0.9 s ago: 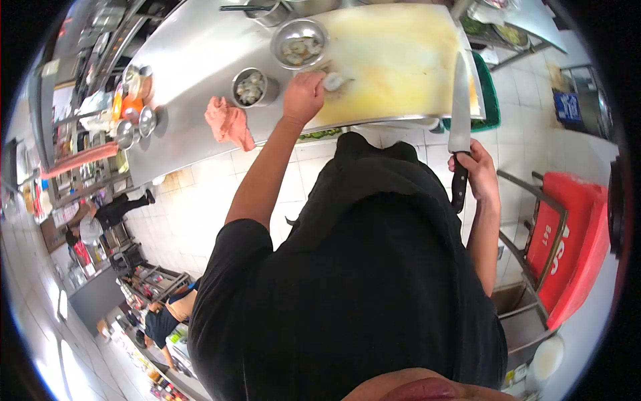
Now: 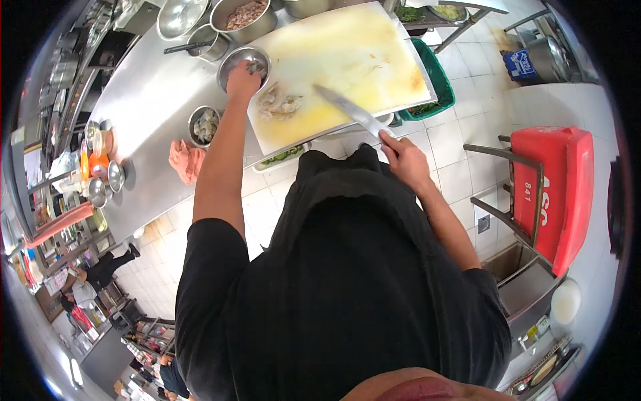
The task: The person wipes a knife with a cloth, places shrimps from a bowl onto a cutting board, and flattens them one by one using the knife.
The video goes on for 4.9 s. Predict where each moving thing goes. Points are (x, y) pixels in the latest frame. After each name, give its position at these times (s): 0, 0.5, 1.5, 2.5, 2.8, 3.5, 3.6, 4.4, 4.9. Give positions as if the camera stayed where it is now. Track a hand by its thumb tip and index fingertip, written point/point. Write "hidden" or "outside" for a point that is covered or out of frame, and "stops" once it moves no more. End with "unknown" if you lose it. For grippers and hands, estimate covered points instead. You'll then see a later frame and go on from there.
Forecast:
large chef's knife with black handle: (364, 118) (455, 93) (467, 148) (388, 117) (390, 117) (386, 129) (386, 134) (400, 127) (381, 124)
raw peeled shrimp: hidden (248, 62) (328, 72) (341, 91) (336, 91) (337, 93) (338, 95) (334, 96) (326, 103)
left hand: (256, 73)/(248, 63) (254, 70)/(245, 61) (333, 84)/(338, 67) (350, 100)/(343, 82) (351, 104)/(346, 86) (351, 104)/(344, 87) (349, 105)/(343, 87) (329, 101)/(329, 98) (322, 113)/(323, 109)
right hand: (385, 148)/(382, 134) (454, 108)/(458, 101) (461, 159)/(459, 155) (404, 137)/(397, 115) (406, 134)/(396, 114) (410, 151)/(400, 127) (414, 156)/(404, 133) (420, 151)/(411, 126) (407, 144)/(395, 123)

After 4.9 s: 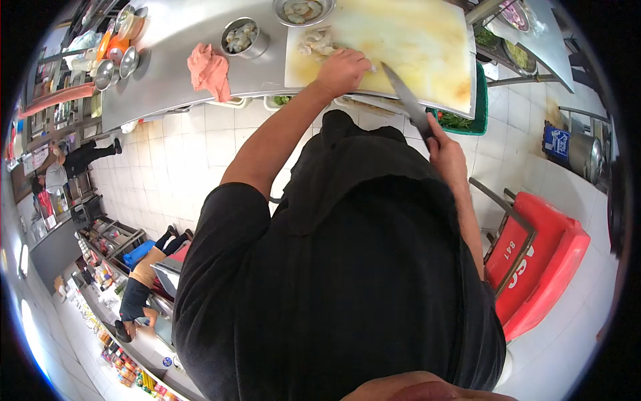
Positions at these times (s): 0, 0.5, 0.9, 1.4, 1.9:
large chef's knife with black handle: (415, 108) (414, 103) (430, 107) (478, 111) (439, 57)
raw peeled shrimp: (370, 66) (367, 68) (358, 66) (340, 51) (340, 51)
left hand: (363, 71)/(366, 69) (359, 72)/(363, 70) (350, 69)/(355, 65) (327, 56)/(330, 48) (332, 65)/(338, 53)
right hand: (431, 139)/(429, 114) (430, 136)/(429, 111) (430, 135)/(434, 124) (472, 126)/(481, 111) (441, 89)/(443, 75)

